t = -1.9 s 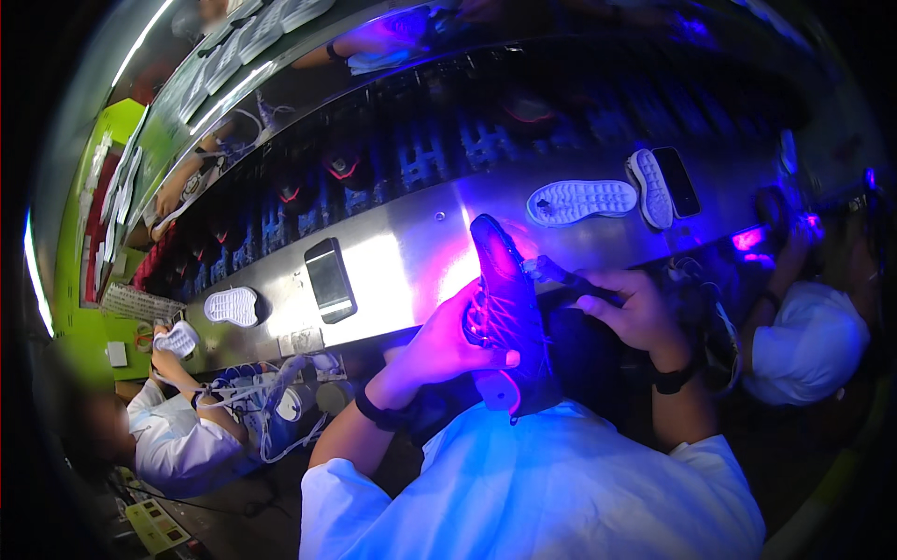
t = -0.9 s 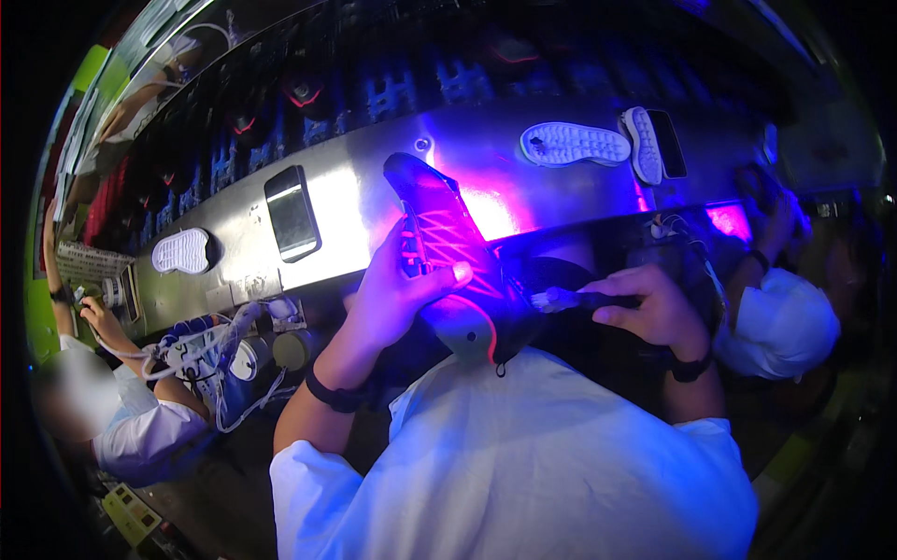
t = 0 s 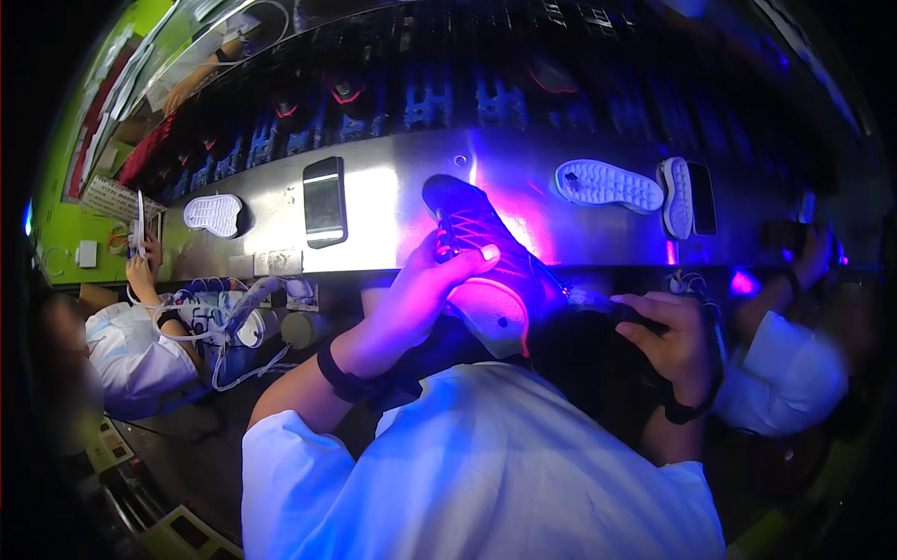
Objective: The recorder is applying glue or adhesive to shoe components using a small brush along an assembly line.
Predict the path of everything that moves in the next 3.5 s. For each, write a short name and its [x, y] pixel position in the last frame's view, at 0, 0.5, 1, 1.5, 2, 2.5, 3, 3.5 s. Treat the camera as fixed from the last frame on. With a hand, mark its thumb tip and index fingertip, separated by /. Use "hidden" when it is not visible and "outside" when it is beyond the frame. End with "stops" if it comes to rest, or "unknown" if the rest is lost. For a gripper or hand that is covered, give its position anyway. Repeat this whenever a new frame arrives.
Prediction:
black shoe upper with red laces: [485, 269] [485, 295] [460, 294] [504, 258] [492, 246] [450, 262] [475, 217] [376, 82]
small black-handled glue brush: [611, 308] [582, 278] [558, 280] [594, 244] [623, 301] [562, 320] [621, 270] [647, 252]
left hand: [483, 246]/[490, 232] [439, 261]/[482, 273] [434, 278]/[501, 308] [502, 287]/[520, 213] [460, 252]/[499, 253] [454, 300]/[476, 315] [444, 216]/[492, 195] [381, 60]/[376, 61]
right hand: [615, 333]/[615, 298] [601, 307]/[593, 265] [568, 301]/[559, 262] [595, 264]/[596, 228] [626, 329]/[633, 283] [583, 353]/[579, 309] [607, 309]/[612, 272] [642, 281]/[648, 253]

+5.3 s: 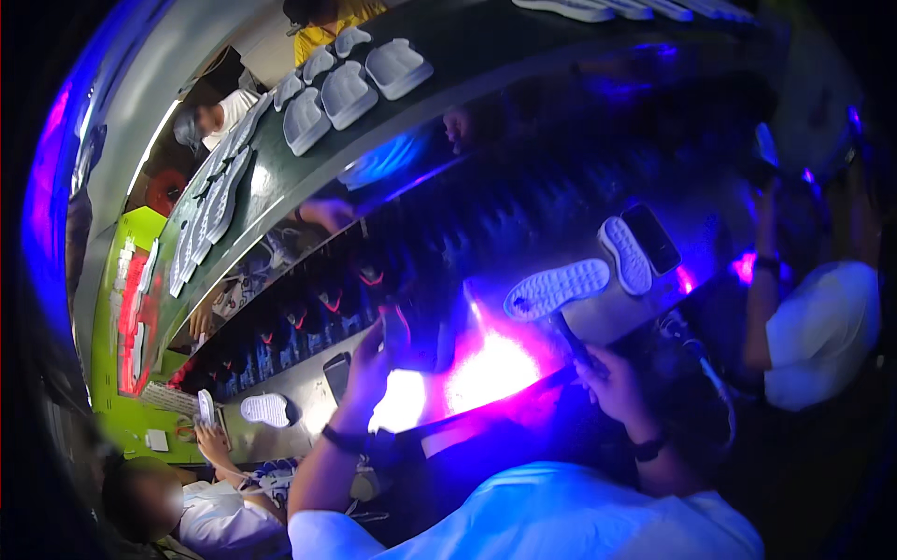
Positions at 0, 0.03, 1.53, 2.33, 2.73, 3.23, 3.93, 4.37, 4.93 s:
black shoe upper with red laces: [418, 325] [426, 340] [479, 421] [473, 415] [477, 408] [495, 397] [497, 343] [483, 367] [490, 397]
small black-handled glue brush: [577, 346] [572, 344] [519, 376] [533, 408] [550, 422] [574, 429] [559, 346] [531, 338] [536, 364]
left hand: [398, 335]/[401, 319] [402, 357]/[401, 334] [475, 460]/[470, 437] [477, 458]/[472, 430] [495, 443]/[476, 411] [514, 412]/[486, 374] [504, 367]/[460, 315] [471, 414]/[438, 349] [490, 452]/[477, 379]
right hand: [579, 371]/[579, 349] [578, 369]/[577, 346] [523, 392]/[524, 376] [541, 425]/[537, 407] [559, 436]/[550, 417] [580, 451]/[570, 429] [566, 370]/[561, 342] [540, 363]/[534, 339] [550, 382]/[538, 359]

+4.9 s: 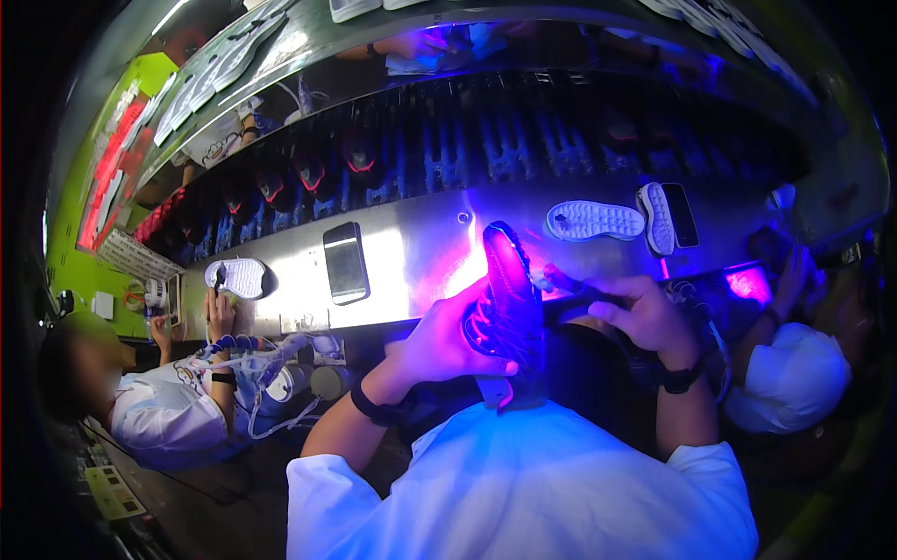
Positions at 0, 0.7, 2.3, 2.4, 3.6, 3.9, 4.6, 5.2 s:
black shoe upper with red laces: [510, 311] [536, 309] [492, 314] [489, 312] [550, 280] [552, 283] [471, 257] [390, 162]
small black-handled glue brush: [577, 287] [583, 296] [592, 298] [590, 296] [587, 273] [591, 310] [559, 323] [620, 270]
left hand: [516, 371]/[515, 286] [533, 348]/[531, 301] [456, 305]/[501, 312] [457, 306]/[503, 315] [535, 323]/[525, 247] [535, 318]/[527, 256] [473, 313]/[471, 232] [409, 146]/[383, 155]
right hand: [588, 310]/[578, 283] [589, 320]/[585, 300] [609, 324]/[599, 291] [604, 321]/[594, 288] [597, 296]/[600, 269] [600, 331]/[600, 304] [559, 339]/[555, 313] [621, 299]/[625, 266]

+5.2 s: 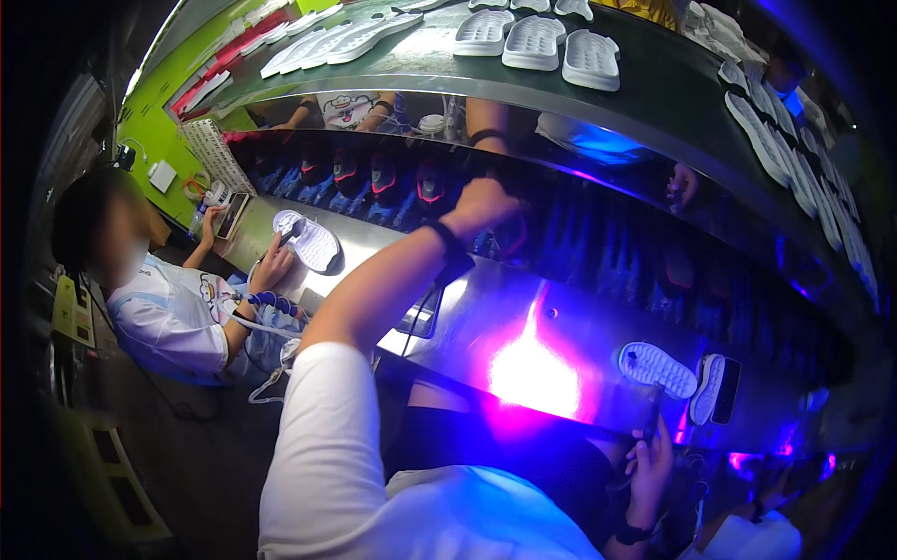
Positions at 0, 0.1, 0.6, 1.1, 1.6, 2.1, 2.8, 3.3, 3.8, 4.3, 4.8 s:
black shoe upper with red laces: [505, 224] [486, 202] [452, 197] stops
small black-handled glue brush: [652, 417] [660, 419] [650, 415] [641, 425] [647, 463] [659, 462] [630, 452] [616, 459] [598, 460] [588, 459] [605, 454]
left hand: [526, 213]/[496, 206] [516, 182]/[498, 175] [550, 334]/[556, 288] [539, 360]/[533, 319] unknown
right hand: [639, 443]/[658, 416] [644, 448]/[665, 421] [635, 442]/[649, 423] [631, 450]/[642, 431] [641, 490]/[644, 462] [649, 492]/[661, 468] [624, 478]/[638, 460] [608, 481]/[622, 458] [593, 483]/[606, 460] [594, 484]/[603, 461] [604, 483]/[616, 461]

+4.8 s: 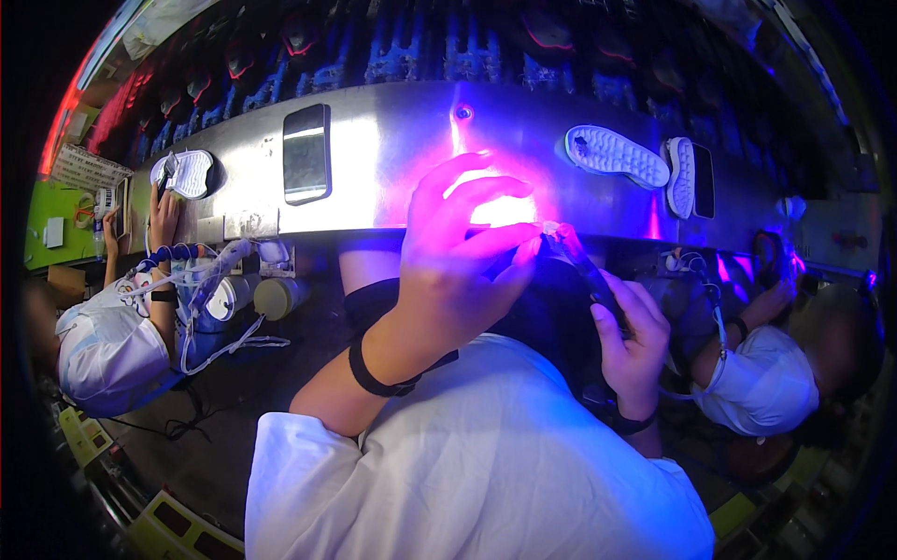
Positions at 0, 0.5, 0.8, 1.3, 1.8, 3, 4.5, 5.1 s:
small black-handled glue brush: [586, 269] [632, 250] [638, 256] [633, 249] [620, 263] [592, 264] [592, 261] [607, 263]
left hand: [525, 242]/[524, 232] [557, 164]/[558, 154] [572, 145]/[573, 142] [596, 146]/[603, 127] [583, 223]/[601, 207] [555, 236]/[566, 220] [567, 238]/[567, 230] [571, 240]/[590, 215]
right hand: [596, 308]/[603, 275] [636, 289]/[645, 267] [641, 292]/[650, 271] [636, 284]/[644, 263] [623, 293]/[631, 263] [611, 298]/[617, 268] stops

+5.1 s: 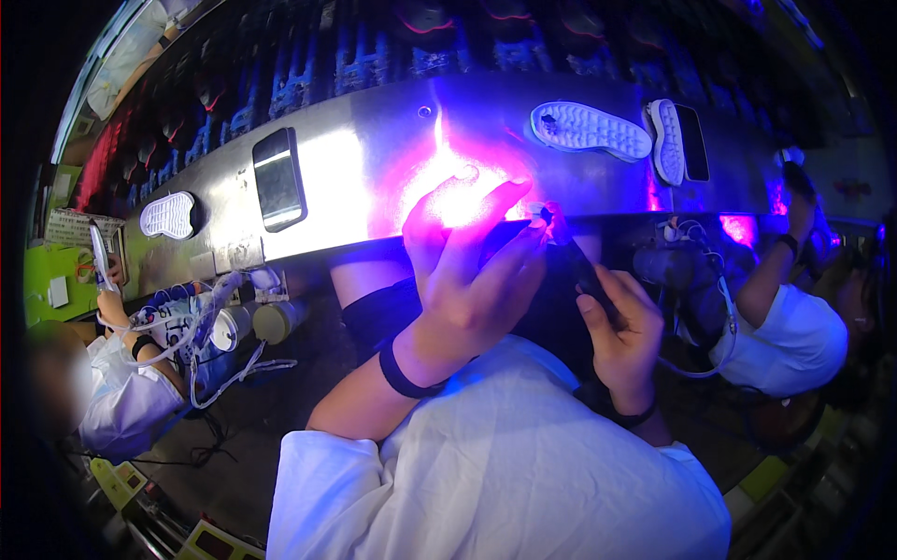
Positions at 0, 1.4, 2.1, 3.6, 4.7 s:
black shoe upper with red laces: [507, 8] [507, 8] [507, 8] [435, 12] [493, 178]
small black-handled glue brush: [579, 263] [619, 224] [638, 234] [613, 210] [639, 243]
left hand: [524, 250]/[536, 223] [531, 233]/[536, 220] [538, 126]/[531, 113] [431, 18]/[425, 21] [498, 209]/[509, 148]
right hand: [580, 299]/[590, 262] [620, 264]/[631, 235] [636, 263]/[648, 239] [612, 240]/[621, 220] [632, 266]/[639, 240]

